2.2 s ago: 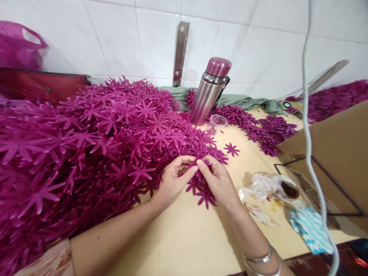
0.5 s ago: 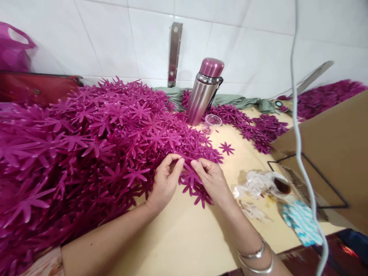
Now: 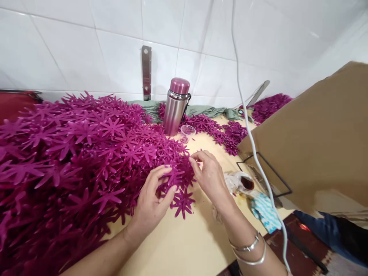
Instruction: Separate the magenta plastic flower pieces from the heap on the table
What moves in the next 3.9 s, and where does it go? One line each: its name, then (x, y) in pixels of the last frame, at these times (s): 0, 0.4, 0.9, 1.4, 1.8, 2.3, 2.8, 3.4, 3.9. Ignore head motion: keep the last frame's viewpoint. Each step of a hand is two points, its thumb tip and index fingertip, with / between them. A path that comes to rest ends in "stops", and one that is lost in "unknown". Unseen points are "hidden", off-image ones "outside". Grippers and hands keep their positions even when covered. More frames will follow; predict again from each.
small cup of brown liquid: (247, 183) (247, 183) (247, 183) (247, 183) (247, 183) (247, 183) (247, 183) (248, 183) (235, 183)
clear plastic bag: (233, 182) (233, 182) (233, 182) (233, 182) (233, 182) (233, 182) (233, 182) (233, 182) (218, 180)
bunch of small dark magenta flower pieces: (228, 141) (229, 134) (211, 145) (187, 164) (188, 166) (193, 167) stops
left hand: (172, 186)/(171, 169) (178, 193)/(183, 177) (177, 190)/(182, 177) (181, 194)/(181, 174) (169, 200)/(181, 181) (177, 199)/(174, 167) (170, 191)/(171, 192) (172, 194)/(170, 188) (173, 196)/(170, 172)
right hand: (192, 156)/(190, 160) (214, 134)/(222, 132) (204, 146)/(207, 145) (185, 166)/(182, 161) (193, 157)/(188, 156) (202, 152)/(197, 149) (201, 193)/(194, 188) (232, 186)/(259, 179) (225, 184)/(238, 178)

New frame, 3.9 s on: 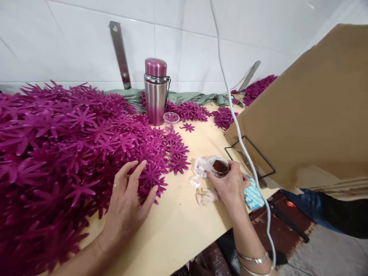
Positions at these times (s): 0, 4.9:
small cup of brown liquid: (220, 167) (231, 156)
clear plastic bag: (204, 166) (221, 157)
left hand: (152, 185)/(146, 161) (137, 206)/(137, 184)
right hand: (210, 170)/(224, 162) (220, 160)/(241, 152)

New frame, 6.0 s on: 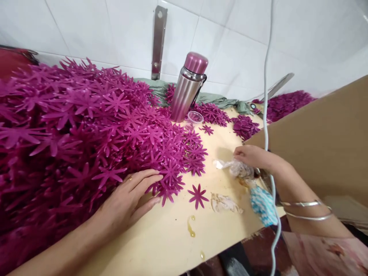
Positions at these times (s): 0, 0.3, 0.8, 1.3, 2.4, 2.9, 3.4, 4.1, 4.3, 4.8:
clear plastic bag: (240, 168) (240, 167) (252, 177) (258, 177) stops
crumpled stained tissue: (224, 204) (224, 204) (224, 204) (224, 204) (221, 203) (216, 202) (183, 241) (170, 217) (201, 182) (211, 181)
magenta plastic flower piece: hidden hidden hidden hidden (152, 189) (153, 191) (153, 192) (154, 194) (154, 194) (143, 170)
blue and white striped cloth: (263, 205) (263, 205) (263, 210) (256, 215) stops
left hand: (154, 196)/(161, 179) (155, 197)/(162, 179) (156, 198)/(163, 180) (159, 198)/(162, 183) (143, 188)/(157, 186) (147, 190)/(159, 188) (149, 192)/(159, 190) (151, 191)/(161, 188) (152, 192)/(161, 187) (144, 173)/(145, 165)
right hand: (237, 153)/(236, 156) (244, 154)/(243, 157) (272, 195)/(272, 203) (207, 198)/(202, 190) (232, 213)/(228, 205) (222, 212)/(220, 201) (186, 271)/(186, 245) (182, 220)/(175, 217) (202, 187)/(202, 192) (172, 168)/(173, 164)

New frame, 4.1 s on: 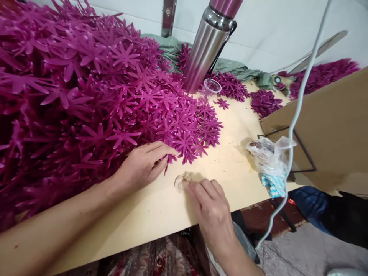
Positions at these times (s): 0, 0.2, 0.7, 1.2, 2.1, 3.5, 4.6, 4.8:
crumpled stained tissue: (183, 182) (214, 155) (224, 154) (234, 153) stops
magenta plastic flower piece: (170, 159) (170, 159) (159, 136) (159, 135) hidden (161, 104) (176, 121) (175, 123)
left hand: (167, 156)/(178, 154) (168, 156)/(177, 153) (160, 138)/(160, 131) (158, 133)/(155, 131) (168, 158)/(169, 153) (151, 99)/(173, 92) (171, 114)/(177, 111) (169, 113)/(181, 114)
right hand: (197, 184)/(189, 181) (217, 157)/(215, 163) (191, 133)/(191, 130) (161, 139)/(162, 125) (228, 148)/(230, 143) (202, 154)/(195, 146) (216, 75)/(212, 81) (200, 86)/(201, 97)

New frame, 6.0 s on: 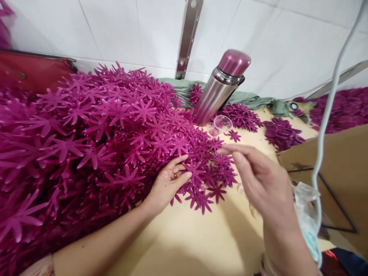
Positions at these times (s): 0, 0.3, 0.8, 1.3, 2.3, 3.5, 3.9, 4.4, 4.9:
crumpled stained tissue: (250, 193) (250, 193) (249, 193) (248, 194) (189, 236) hidden (245, 177) stops
left hand: (192, 173)/(188, 156) (194, 173)/(192, 158) (195, 174)/(193, 159) (197, 180)/(195, 164) (195, 180)/(193, 163) (191, 174)/(187, 159) (190, 170)/(186, 159) (193, 175)/(187, 160) (191, 171)/(186, 158)
right hand: (230, 154)/(221, 146) (206, 187)/(199, 172) (216, 186)/(211, 170) (247, 202)/(238, 191) (197, 236)/(182, 232) (213, 173)/(211, 166) (193, 171)/(192, 168) (195, 169)/(192, 172) (196, 168)/(194, 169)

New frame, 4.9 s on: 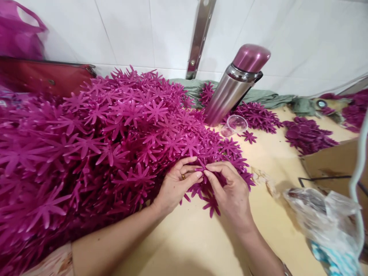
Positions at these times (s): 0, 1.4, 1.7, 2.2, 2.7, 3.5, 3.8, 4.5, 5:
right hand: (208, 169)/(206, 170) (248, 159)/(234, 156) (232, 163)/(232, 159) (207, 172)/(205, 173) (234, 161)/(231, 166) (223, 164)/(228, 152) (204, 172)/(204, 170) (236, 161)/(238, 158) (206, 171)/(205, 172)

